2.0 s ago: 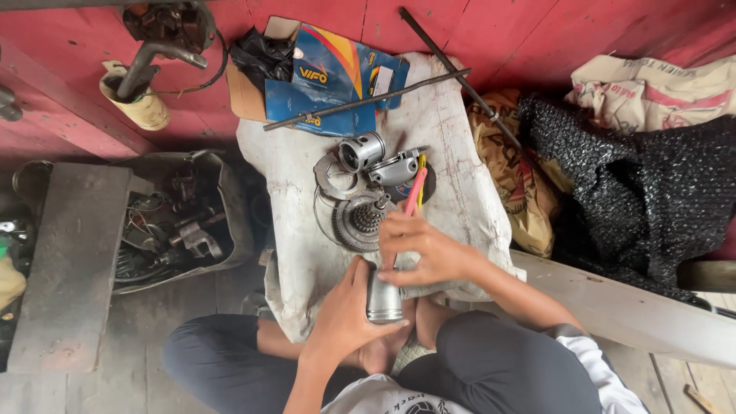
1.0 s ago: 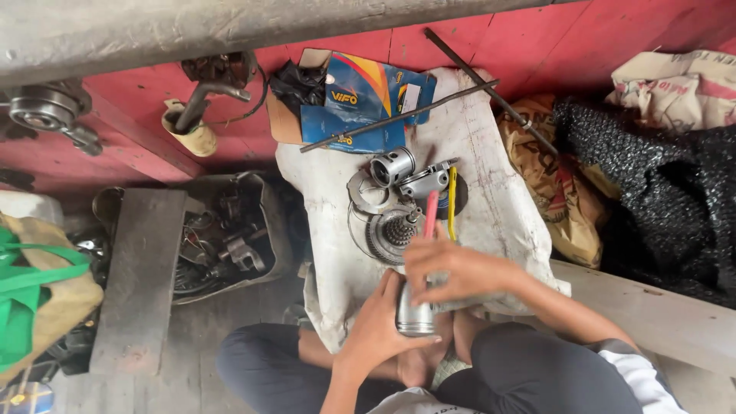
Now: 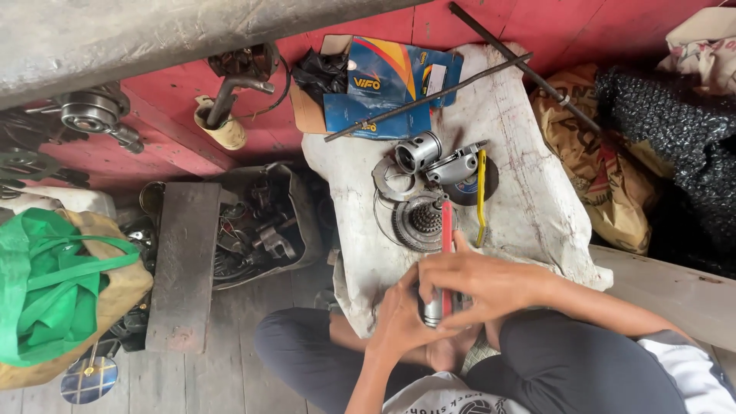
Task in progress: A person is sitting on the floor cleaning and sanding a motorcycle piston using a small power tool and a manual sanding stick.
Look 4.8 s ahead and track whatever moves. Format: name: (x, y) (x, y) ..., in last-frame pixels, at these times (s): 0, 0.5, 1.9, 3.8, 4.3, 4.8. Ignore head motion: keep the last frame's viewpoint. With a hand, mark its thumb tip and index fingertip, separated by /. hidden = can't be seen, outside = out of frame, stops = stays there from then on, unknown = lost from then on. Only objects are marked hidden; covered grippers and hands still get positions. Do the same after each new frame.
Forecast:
silver motorcycle piston: (434, 305) (439, 301) outside outside outside outside
red-handled cleaning brush: (446, 255) (459, 226) outside outside (585, 320) hidden
left hand: (457, 331)/(421, 269) (461, 326)/(411, 267) outside outside outside outside/(424, 413)
right hand: (444, 321)/(441, 294) (443, 299)/(438, 260) outside outside (618, 340)/(603, 312) unknown

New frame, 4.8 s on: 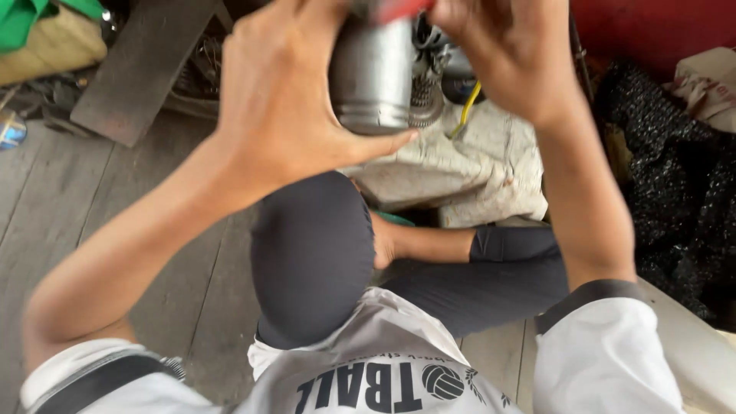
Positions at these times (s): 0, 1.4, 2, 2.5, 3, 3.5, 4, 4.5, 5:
red-handled cleaning brush: hidden (400, 88) (393, 95) (412, 58) (392, 89) (408, 67) (394, 91) (403, 72) (421, 54)
left hand: (407, 125)/(371, 8) (380, 87)/(384, 21) (371, 100)/(374, 43) (377, 105)/(374, 49) (376, 106)/(373, 53) (376, 105)/(373, 52) (377, 106)/(373, 52) (379, 107)/(375, 54) (382, 110)/(378, 57)

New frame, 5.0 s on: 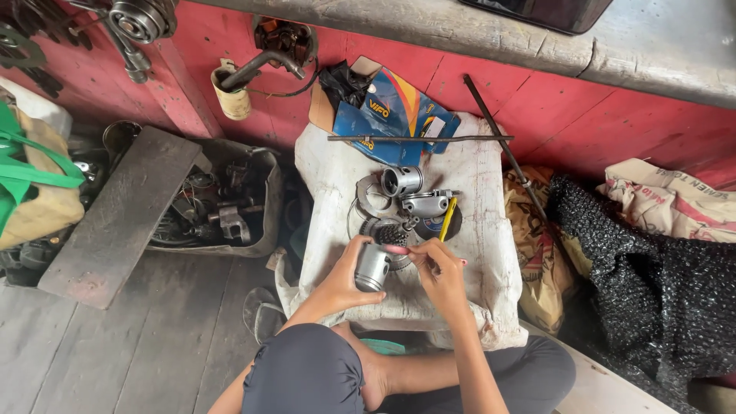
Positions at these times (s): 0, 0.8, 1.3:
red-handled cleaning brush: (415, 253) (408, 257) (394, 280)
right hand: (407, 255)/(405, 259) (404, 256)/(403, 263) (389, 272)/(391, 277)

